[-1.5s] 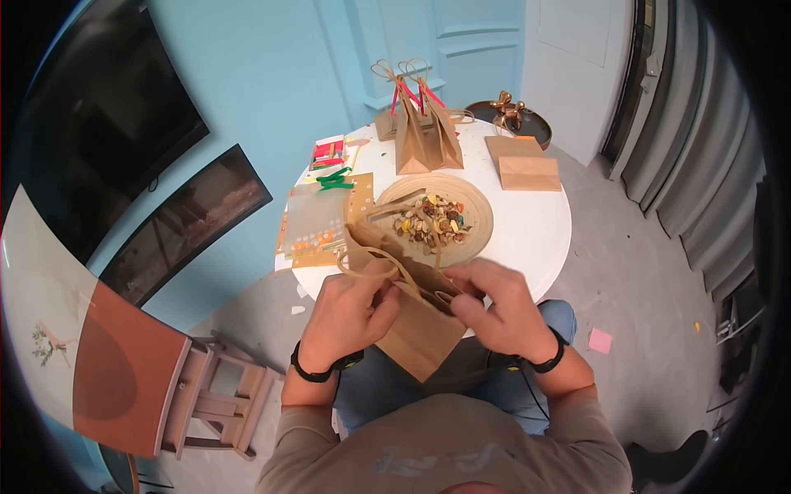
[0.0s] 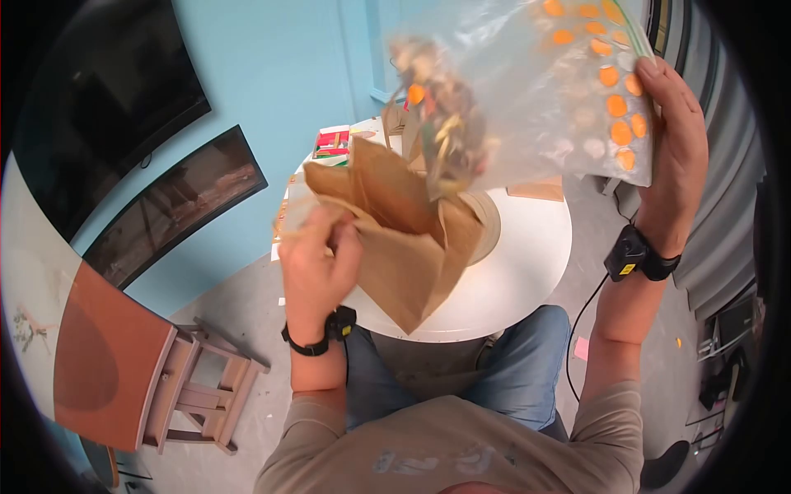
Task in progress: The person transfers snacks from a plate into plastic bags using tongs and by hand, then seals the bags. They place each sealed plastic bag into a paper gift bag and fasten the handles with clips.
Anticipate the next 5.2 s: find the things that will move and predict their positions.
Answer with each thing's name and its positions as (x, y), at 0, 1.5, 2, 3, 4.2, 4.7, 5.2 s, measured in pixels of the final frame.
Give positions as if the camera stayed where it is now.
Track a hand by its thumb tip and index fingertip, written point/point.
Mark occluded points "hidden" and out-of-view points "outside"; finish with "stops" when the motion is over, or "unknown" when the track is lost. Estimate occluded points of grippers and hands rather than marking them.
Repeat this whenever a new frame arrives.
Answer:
brown paper gift bag: (398, 235) (326, 195) (321, 239) (299, 280) (456, 185) (568, 117) (535, 132)
zip bag with orange dots: (525, 105) (478, 267) (468, 268) (454, 269) stops
left hand: (349, 228)/(351, 222) (341, 190)/(331, 195) (377, 248)/(355, 267) (333, 275)/(326, 275) (396, 146)/(400, 136) (346, 173)/(338, 145) (355, 192)/(347, 175)
right hand: (643, 66)/(617, 61) (487, 246)/(488, 251) (474, 243)/(478, 254) (465, 257)/(466, 261) (496, 181)/(485, 144) (602, 124)/(602, 119) (549, 165)/(542, 152)

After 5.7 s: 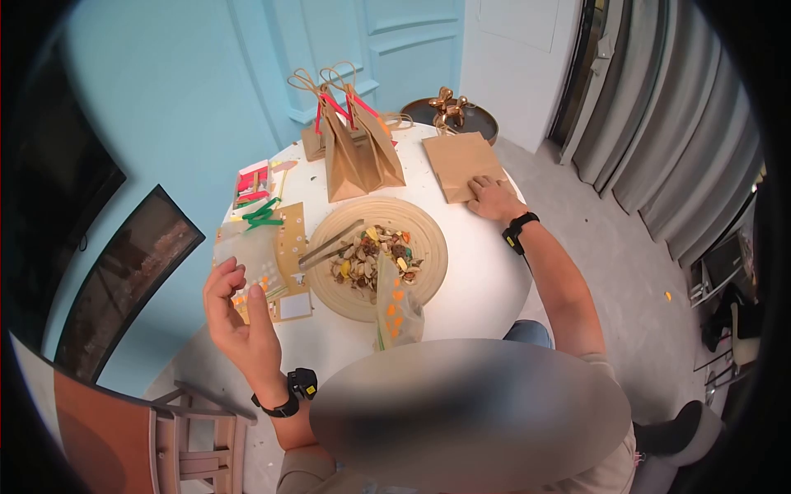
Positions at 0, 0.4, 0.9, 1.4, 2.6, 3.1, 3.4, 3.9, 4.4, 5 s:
zip bag with orange dots: (397, 309) (397, 309) (397, 309) (400, 334) (382, 331) (389, 333) (399, 338) (359, 320) (331, 353) (346, 337)
left hand: (255, 288)/(240, 273) (241, 301)/(226, 286) (243, 312)/(230, 294) (381, 335)/(367, 338) (354, 335)/(355, 355) (328, 341)/(322, 352) (376, 410)/(344, 376) (382, 379)/(356, 378) (360, 405)/(345, 402) (356, 345)/(344, 343)
right hand: (471, 201)/(471, 183) (480, 158)/(467, 139) outside (391, 322)/(403, 332) (377, 331)/(394, 353) (411, 334)/(434, 347) (404, 339)/(431, 355) (405, 383)/(406, 307) (399, 429)/(378, 333) (429, 407)/(380, 327)

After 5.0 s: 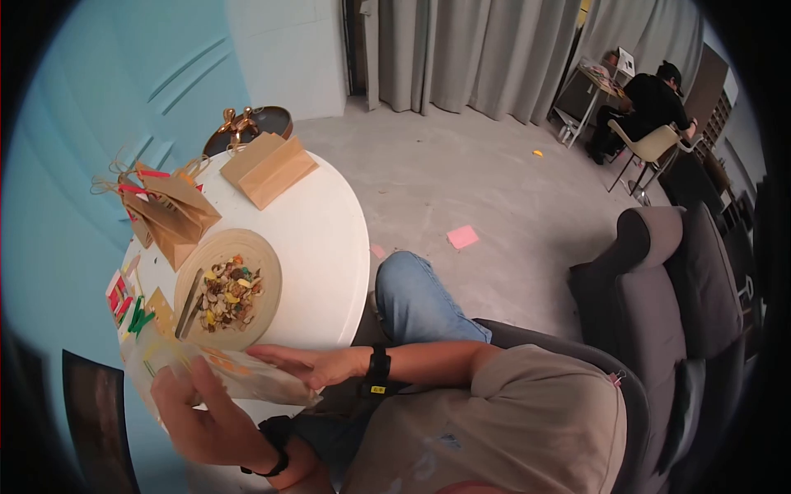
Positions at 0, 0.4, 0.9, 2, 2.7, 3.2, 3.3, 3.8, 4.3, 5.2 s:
zip bag with orange dots: (235, 370) (244, 359) (219, 324) (224, 262) (203, 276) (203, 282) (203, 281) (204, 283) (205, 303) (176, 320)
left hand: (191, 365)/(188, 369) (167, 308)/(175, 323) (169, 320)/(154, 307) (155, 362)/(163, 367) (200, 342)/(171, 330) (229, 335)/(197, 313) (227, 333)/(197, 311) (216, 340)/(199, 326) (183, 349)/(176, 340) (144, 371)/(153, 374)
right hand: (314, 384)/(252, 345) (324, 367)/(241, 323) (279, 333)/(250, 298) (197, 247)/(204, 215) (165, 260)/(165, 221) (162, 261)/(172, 219) (166, 259)/(177, 221) (167, 240)/(174, 199) (191, 202)/(212, 215) (243, 314)/(257, 317)

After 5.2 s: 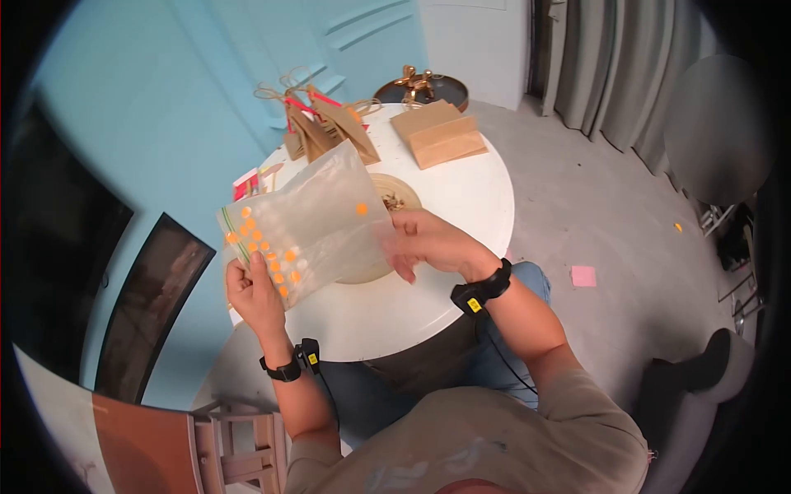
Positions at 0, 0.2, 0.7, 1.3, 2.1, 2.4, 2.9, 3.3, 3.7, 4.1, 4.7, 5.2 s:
zip bag with orange dots: (311, 226) (306, 237) (341, 269) (348, 284) (361, 307) (248, 257) (246, 257) (252, 258) stops
brown paper gift bag with orange rim: (350, 130) (350, 130) (350, 130) (350, 130) (350, 130) (350, 130) (350, 130) (350, 130) (350, 130) (350, 130) (332, 141) (335, 113)
red sealing clip: (325, 99) (325, 99) (325, 99) (325, 99) (325, 99) (325, 99) (325, 99) (325, 99) (325, 99) (325, 99) (325, 99) (334, 77)
left hand: (254, 255)/(261, 261) (249, 258)/(255, 262) (258, 272)/(271, 270) (314, 300)/(319, 300) (323, 303)/(320, 296) (223, 281)/(224, 279) (245, 278)/(248, 276) (248, 284)/(254, 282) (255, 289)/(266, 296) (226, 242)/(240, 245) (228, 261)/(238, 265) (284, 265)/(286, 264)
right hand: (379, 246)/(390, 254) (387, 270)/(384, 272) (388, 222)/(383, 229) (390, 278)/(387, 282) (417, 300)/(413, 301) (435, 280)/(428, 276) (442, 278)/(436, 277) unknown

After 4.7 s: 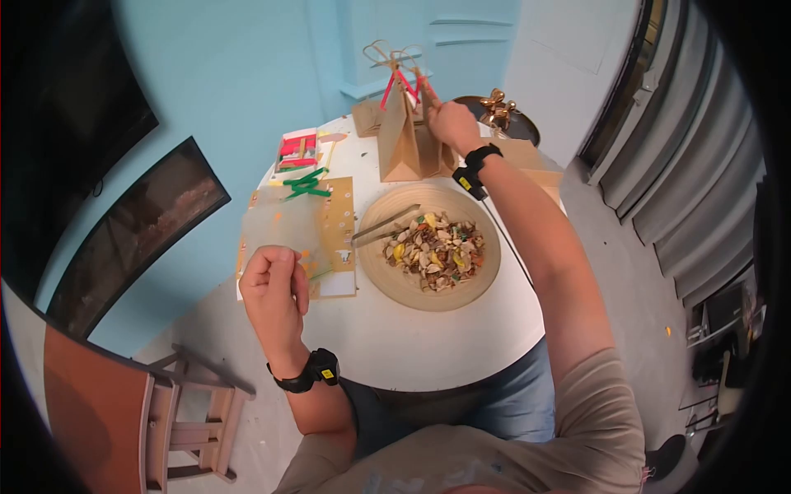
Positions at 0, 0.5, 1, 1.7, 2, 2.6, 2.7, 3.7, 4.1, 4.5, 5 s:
brown paper gift bag with orange rim: (435, 142) (445, 112) (507, 96) (476, 390) (474, 394) (473, 350) (474, 346) (458, 363) (454, 368) (455, 381) (430, 366)
red sealing clip: (419, 86) (455, 72) (512, 42) (427, 317) (420, 314) (239, 252) (235, 200) (293, 183) stops
left hand: (282, 250)/(294, 259) (339, 267)/(335, 263) (345, 272)/(335, 271) (477, 354)/(465, 336) (455, 340)/(448, 333) (197, 250)/(179, 225) (211, 189)/(203, 177) (275, 186)/(278, 189) (278, 177)/(277, 171) (441, 351)/(456, 331) (408, 378)/(394, 370)
right hand: (431, 109)/(441, 119) (470, 90)/(471, 106) (552, 66)/(548, 91) (529, 369)/(534, 365) (523, 389)/(520, 374) (544, 356)/(543, 377) (548, 353)/(543, 376) (534, 380)/(529, 388) (529, 386)/(525, 384) (503, 397)/(507, 373) (487, 371)/(485, 359)

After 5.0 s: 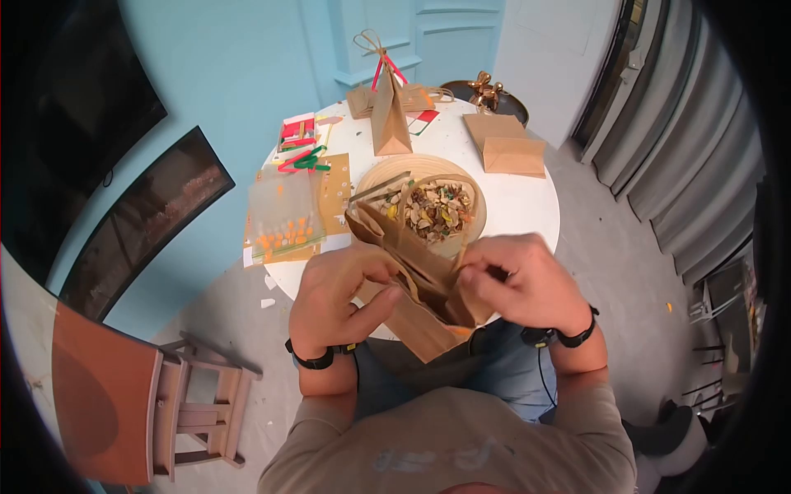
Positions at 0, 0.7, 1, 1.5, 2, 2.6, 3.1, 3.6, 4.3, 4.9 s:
brown paper gift bag with orange rim: (418, 287) (380, 276) (393, 284) (376, 307) (377, 293) (411, 255) (373, 238) (432, 238) (463, 166) (483, 177)
clear zip bag of snacks: hidden hidden (393, 272) (392, 255) (615, 159) (483, 267) (514, 307) stops
left hand: (397, 290)/(383, 279) (379, 324)/(355, 295) (378, 338)/(354, 306) (384, 332)/(360, 304) (385, 316)/(358, 284) (342, 292)/(337, 223) (215, 181)/(293, 139) (270, 163)/(334, 125) (401, 281)/(392, 244) (419, 309)/(395, 219)
right hand: (466, 279)/(464, 271) (442, 346)/(411, 339) (431, 275)/(437, 264) (430, 220)/(409, 185) (688, 101)/(674, 77) (490, 237)/(481, 233) (497, 261)/(484, 220) (523, 253)/(510, 231) (544, 300)/(552, 236) (530, 269)/(535, 255)

